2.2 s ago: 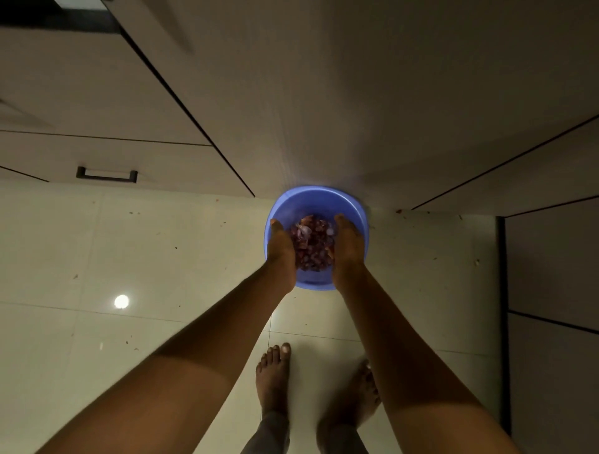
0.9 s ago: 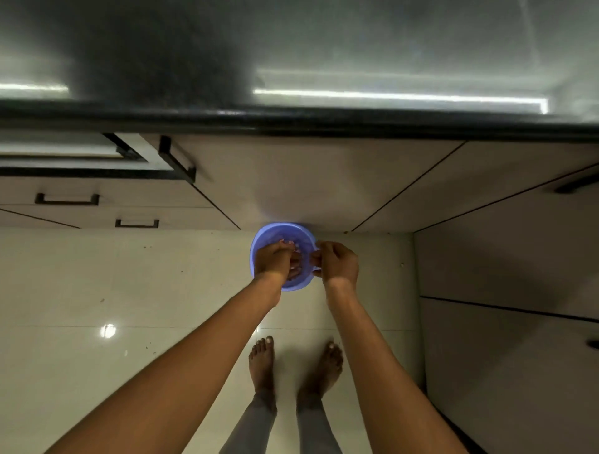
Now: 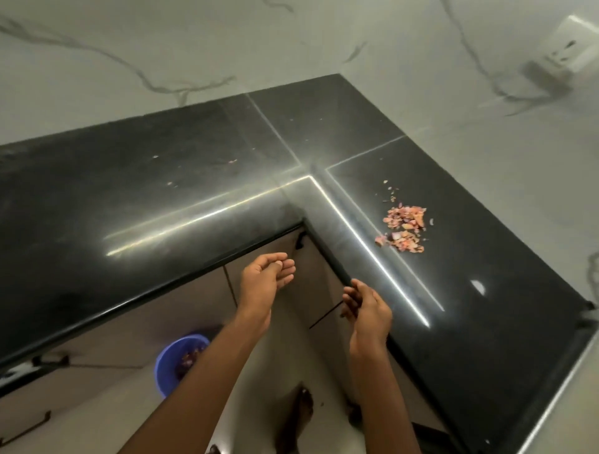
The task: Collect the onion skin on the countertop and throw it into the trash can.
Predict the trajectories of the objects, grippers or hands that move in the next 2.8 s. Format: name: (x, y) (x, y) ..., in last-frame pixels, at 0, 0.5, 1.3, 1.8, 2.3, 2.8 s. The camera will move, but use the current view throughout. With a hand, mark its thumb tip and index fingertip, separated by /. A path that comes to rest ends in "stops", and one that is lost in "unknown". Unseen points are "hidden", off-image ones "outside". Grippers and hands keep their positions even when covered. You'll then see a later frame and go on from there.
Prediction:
pink onion skins: (404, 228) (404, 228) (401, 216) (398, 210) (399, 209) (391, 210)
left hand: (278, 267)/(287, 260) (383, 235)/(391, 232) (371, 203)/(371, 199) (374, 205)/(370, 201) (375, 206)/(369, 202) (380, 206)/(370, 202)
right hand: (358, 285)/(351, 282) (414, 246)/(423, 243) (393, 207)/(422, 192) (397, 202)/(397, 204) (403, 202)/(408, 205) (401, 201)/(404, 204)

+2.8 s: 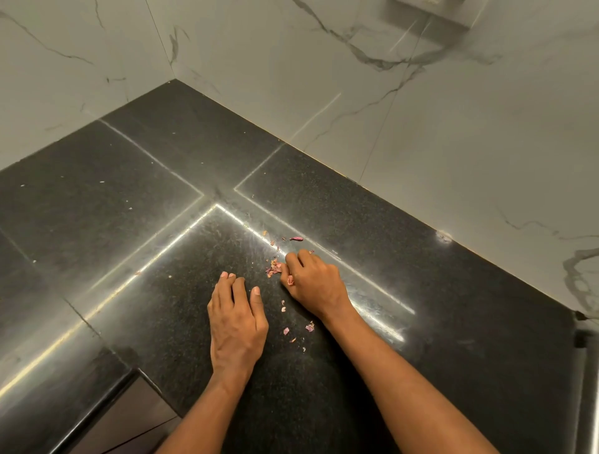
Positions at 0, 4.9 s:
pink onion skins: (285, 272) (298, 269)
left hand: (253, 293)/(243, 284) outside

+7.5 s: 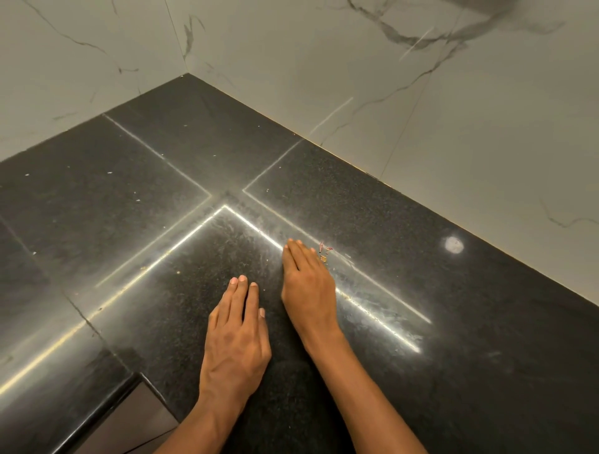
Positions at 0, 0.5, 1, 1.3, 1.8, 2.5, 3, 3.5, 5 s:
pink onion skins: (323, 253) (299, 280) (299, 271) (301, 273) (305, 275) (319, 279) (331, 283) (294, 371) outside
left hand: (257, 314)/(250, 288) (258, 314)/(250, 289) (257, 315)/(250, 289) (258, 315)/(250, 289) (258, 314)/(250, 288) (259, 315)/(250, 289) (258, 313)/(251, 286) (213, 330)/(232, 324) outside
right hand: (295, 271)/(291, 245) (309, 247)/(320, 223) (287, 282)/(291, 264) (292, 285)/(289, 281) (309, 293)/(300, 280) (314, 337)/(307, 322) (333, 289)/(333, 276) (280, 388)/(284, 387) outside

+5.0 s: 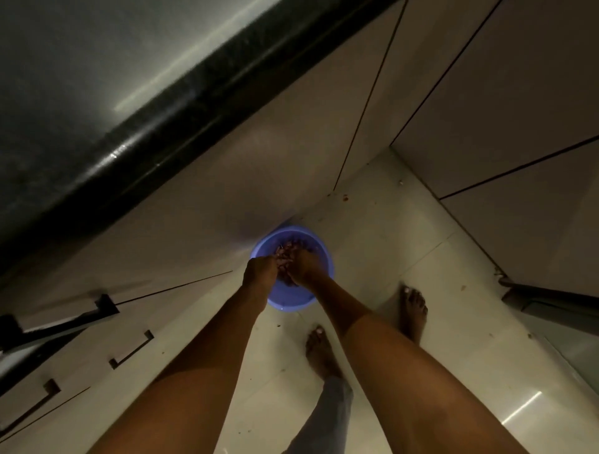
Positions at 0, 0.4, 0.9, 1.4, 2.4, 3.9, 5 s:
pink onion skins: (288, 259) (295, 257) outside outside outside outside outside
left hand: (272, 261)/(274, 269) (278, 270)/(283, 276) (286, 281)/(297, 280) (490, 327)/(484, 317) unknown
right hand: (287, 256)/(294, 256) (288, 275)/(287, 268) (307, 281)/(305, 271) (584, 336)/(568, 359) unknown

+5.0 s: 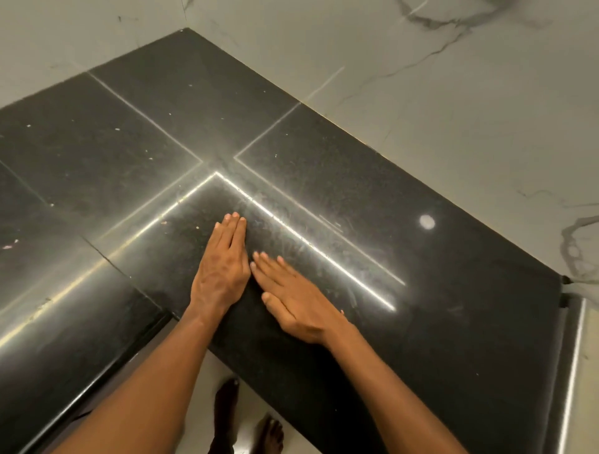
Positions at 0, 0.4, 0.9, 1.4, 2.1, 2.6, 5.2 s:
pink onion skins: (295, 286) (294, 297) (287, 301) (280, 320) (260, 310) (246, 331) outside
left hand: (239, 247)/(239, 222) (239, 242)/(238, 221) (189, 345)/(185, 323) (174, 359)/(195, 327) (182, 371)/(194, 333) (187, 371)/(195, 336) outside
right hand: (267, 291)/(258, 260) (314, 322)/(356, 284) (277, 275)/(295, 235) (276, 307)/(264, 281) (294, 253)/(265, 250) (240, 293)/(210, 309) outside

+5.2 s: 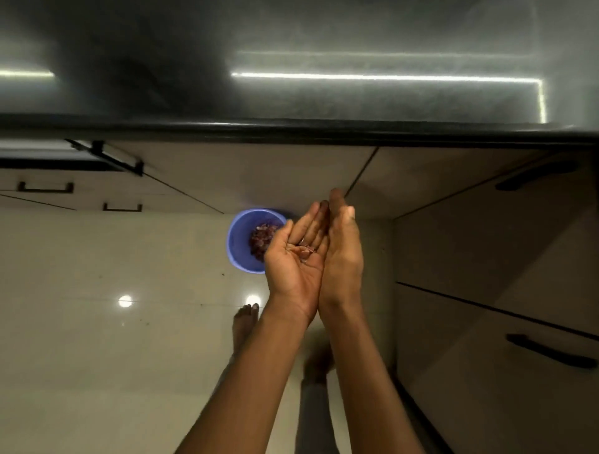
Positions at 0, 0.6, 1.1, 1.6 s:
pink onion skins: (301, 250) (244, 230) stops
left hand: (296, 224)/(320, 215) (218, 216)/(247, 224) (218, 213)/(245, 224) (226, 210)/(244, 229)
right hand: (347, 212)/(335, 196) (268, 230)/(255, 226) (241, 229)/(239, 227) (234, 233)/(237, 233)

